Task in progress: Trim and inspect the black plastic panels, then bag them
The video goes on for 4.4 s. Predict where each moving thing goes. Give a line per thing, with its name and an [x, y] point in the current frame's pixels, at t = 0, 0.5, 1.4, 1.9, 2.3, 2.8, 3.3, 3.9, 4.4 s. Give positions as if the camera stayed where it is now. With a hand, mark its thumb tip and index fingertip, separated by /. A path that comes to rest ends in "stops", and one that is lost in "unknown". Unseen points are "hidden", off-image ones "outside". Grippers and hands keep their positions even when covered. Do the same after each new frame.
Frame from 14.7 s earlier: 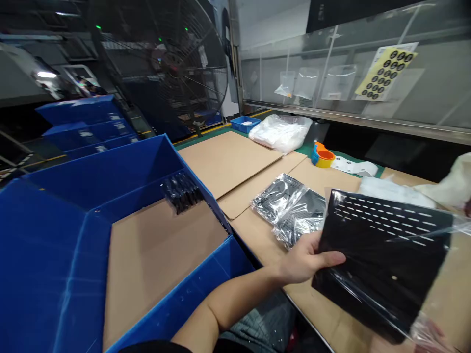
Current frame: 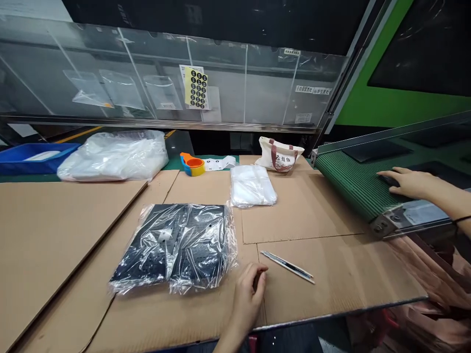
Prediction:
black slotted plastic panel: [394, 180] [358, 193] [278, 223] [279, 222] [281, 225] [283, 220] [280, 220] [272, 231] [268, 236]
left hand: [264, 272]/[269, 275] [264, 275]/[270, 277] [259, 226]/[261, 228] [256, 232]/[239, 214] [266, 244]/[249, 218] [259, 237]/[244, 215] [257, 235]/[243, 213] [280, 247]/[269, 218] [278, 253]/[265, 219]

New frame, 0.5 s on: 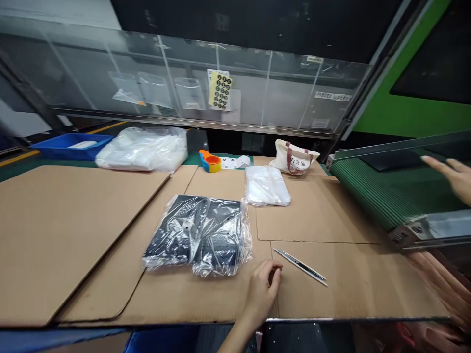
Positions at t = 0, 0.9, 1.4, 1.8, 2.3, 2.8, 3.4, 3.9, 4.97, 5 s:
black slotted plastic panel: [375, 200] [293, 221] [293, 221] [294, 224] [296, 219] [294, 219] [286, 228] [282, 233] stops
left hand: [278, 269]/[284, 271] [278, 221]/[278, 224] [272, 227]/[255, 210] [281, 240]/[265, 215] [274, 233]/[260, 212] [272, 231]/[259, 209] [296, 243]/[286, 215] [293, 249]/[281, 216] [291, 245]/[290, 228] [291, 245]/[289, 229]

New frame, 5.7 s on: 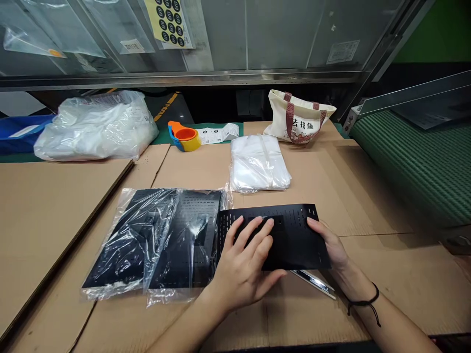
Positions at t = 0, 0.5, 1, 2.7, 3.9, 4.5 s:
black slotted plastic panel: [272, 237] [273, 236] [268, 239] [291, 217] [290, 221] [315, 176]
left hand: [284, 269]/[276, 243] [258, 253]/[263, 274] [275, 263]/[279, 268] [242, 233]/[234, 207] [251, 236]/[237, 208] [267, 241]/[261, 249]
right hand: [305, 219]/[295, 222] [305, 217]/[296, 222] [302, 220]/[292, 222] [343, 200]/[313, 206] [332, 214]/[334, 199] [323, 202]/[322, 197]

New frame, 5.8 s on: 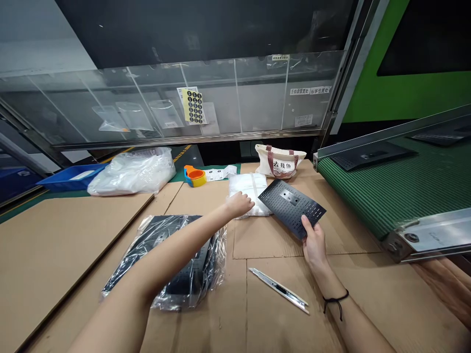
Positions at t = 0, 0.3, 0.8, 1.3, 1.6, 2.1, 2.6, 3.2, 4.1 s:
black slotted plastic panel: [291, 207] [292, 207] [290, 208] [284, 208] [285, 207] [279, 213] [277, 213] [273, 239] [274, 251]
clear plastic bag: hidden hidden hidden hidden [247, 194] [247, 194] [243, 195] [243, 207] [265, 231]
left hand: [246, 205]/[247, 208] [240, 206]/[240, 208] [243, 207]/[242, 209] [240, 206]/[240, 210] [248, 206]/[243, 205] [250, 202]/[247, 200] [243, 185]/[240, 184] [246, 194]/[247, 204] [276, 261]/[278, 235]
right hand: [303, 216]/[299, 212] [303, 216]/[299, 212] [302, 217]/[299, 211] [302, 218]/[298, 212] [302, 219]/[297, 211] [287, 227]/[286, 230] [281, 227]/[282, 233] [300, 236]/[294, 236] [261, 288]/[264, 272]

